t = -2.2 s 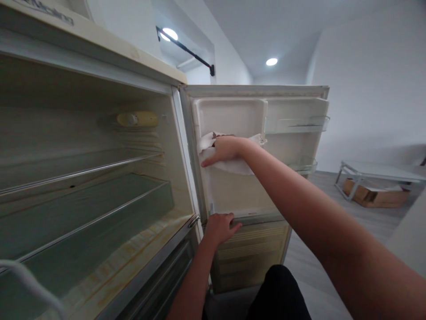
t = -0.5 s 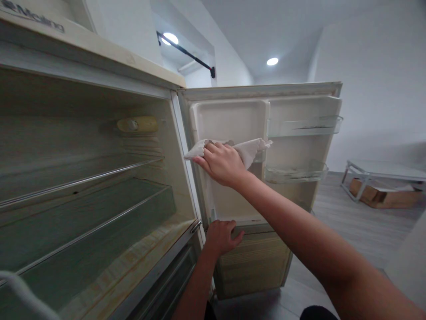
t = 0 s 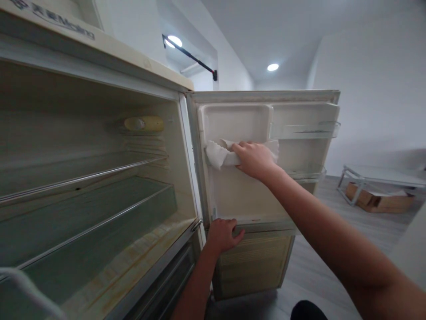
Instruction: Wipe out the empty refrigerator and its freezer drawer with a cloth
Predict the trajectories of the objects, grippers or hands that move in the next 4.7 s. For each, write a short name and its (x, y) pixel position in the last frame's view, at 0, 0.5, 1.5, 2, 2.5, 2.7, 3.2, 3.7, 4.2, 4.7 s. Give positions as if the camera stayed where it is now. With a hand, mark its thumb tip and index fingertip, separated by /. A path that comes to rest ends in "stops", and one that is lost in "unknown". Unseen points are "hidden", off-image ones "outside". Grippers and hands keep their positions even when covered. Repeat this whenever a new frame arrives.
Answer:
white cloth: (234, 154) (230, 156) (214, 148) (223, 163) (216, 163) (230, 105) (224, 134) (254, 133) (233, 133) (217, 140)
right hand: (237, 163)/(234, 153) (208, 153)/(206, 154) (208, 155)/(204, 156) (252, 160)/(248, 158) (216, 167)/(201, 157) (228, 126)/(218, 115) (210, 146)/(214, 144) (227, 130)/(231, 117) (230, 141)/(225, 123) (219, 153)/(212, 145)

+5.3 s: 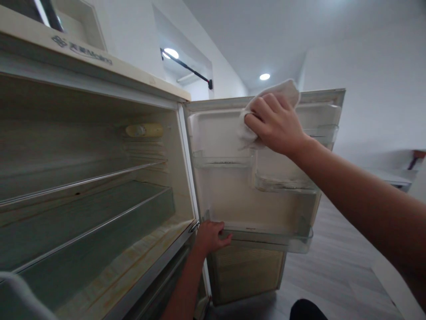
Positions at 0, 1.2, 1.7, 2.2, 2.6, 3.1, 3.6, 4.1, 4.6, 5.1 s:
white cloth: (266, 108) (283, 125) (289, 123) (297, 119) (271, 140) (292, 133) (274, 136) (275, 146) (253, 142) (318, 147)
refrigerator door with clear shelves: (254, 168) (247, 165) (246, 165) (245, 166) (245, 165) (245, 162) (246, 164) (245, 164) (245, 162) (248, 161)
left hand: (229, 235)/(221, 235) (234, 227)/(225, 230) (234, 226)/(225, 230) (230, 230)/(221, 234) (230, 230)/(221, 233) (238, 221)/(229, 227) (248, 214)/(237, 226) (249, 217)/(237, 229) stops
right hand: (252, 120)/(244, 119) (288, 123)/(295, 119) unknown

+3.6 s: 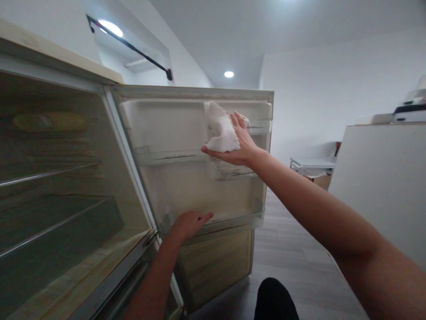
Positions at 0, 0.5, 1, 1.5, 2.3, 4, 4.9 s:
white cloth: (223, 130) (226, 140) (204, 137) (265, 139) hidden (230, 161) (255, 165)
left hand: (210, 214)/(200, 228) (211, 217)/(200, 232) (210, 217)/(200, 230) (210, 218)/(200, 230) (207, 224)/(195, 235) (208, 221)/(195, 233) (208, 219)/(196, 233)
right hand: (206, 148)/(212, 121) (232, 141)/(220, 123) (209, 134)/(199, 119) (264, 141)/(257, 137) unknown

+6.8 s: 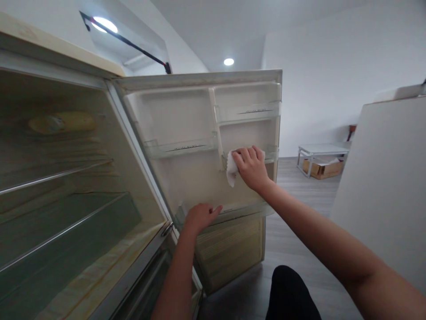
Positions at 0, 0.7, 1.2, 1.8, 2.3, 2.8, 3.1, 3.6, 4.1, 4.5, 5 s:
white cloth: (238, 164) (256, 156) (261, 159) (184, 183) (199, 171) (236, 188) (246, 187) (247, 184) (247, 183) (243, 180) (241, 177)
left hand: (221, 206)/(212, 218) (223, 201)/(214, 213) (223, 201)/(214, 213) (221, 206)/(213, 214) (222, 208)/(212, 218) (221, 208)/(212, 218) (221, 207)/(212, 218) (221, 206)/(211, 219) (221, 206)/(211, 218) (221, 206)/(214, 214) (228, 214)/(215, 216)
right hand: (236, 161)/(231, 155) (259, 157)/(253, 148) (258, 162)/(259, 148) (187, 197)/(178, 185) (198, 180)/(189, 167) (239, 197)/(229, 187) (243, 196)/(240, 187) (246, 192)/(251, 175) (245, 190)/(249, 174) (245, 187)/(248, 171) (246, 174)/(246, 168)

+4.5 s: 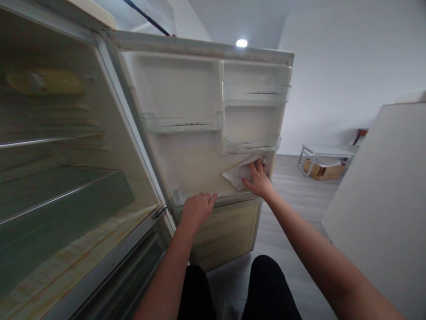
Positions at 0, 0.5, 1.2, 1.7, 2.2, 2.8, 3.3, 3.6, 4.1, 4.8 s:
white cloth: (243, 172) (241, 169) (186, 160) (208, 172) (186, 186) (251, 189) (185, 206) (196, 206) (253, 198) (176, 210)
left hand: (216, 196)/(208, 203) (223, 205)/(210, 206) (220, 205)/(210, 205) (223, 206)/(210, 207) (218, 214)/(204, 214) (218, 213)/(204, 212) (187, 229)/(168, 207) (190, 237)/(171, 212) (192, 235)/(173, 213) (162, 242)/(158, 235)
right hand: (244, 180)/(249, 164) (247, 166)/(248, 161) (179, 173)/(176, 153) (209, 183)/(200, 170) (196, 194)/(188, 194) (252, 188)/(252, 183) (186, 204)/(182, 208) (196, 204)/(194, 209) (250, 194)/(250, 197) (178, 248)/(170, 236)

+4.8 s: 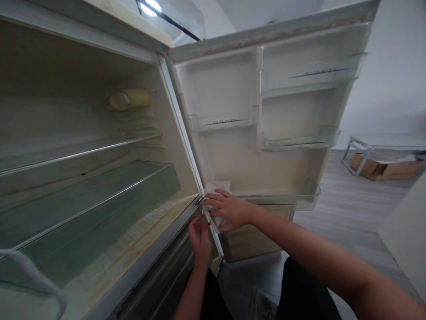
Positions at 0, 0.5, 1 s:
white cloth: (216, 197) (212, 199) (283, 195)
left hand: (206, 223)/(202, 217) (216, 193)/(212, 188) (239, 194)/(232, 201)
right hand: (220, 229)/(213, 218) (215, 201)/(213, 199) (284, 199)/(283, 189)

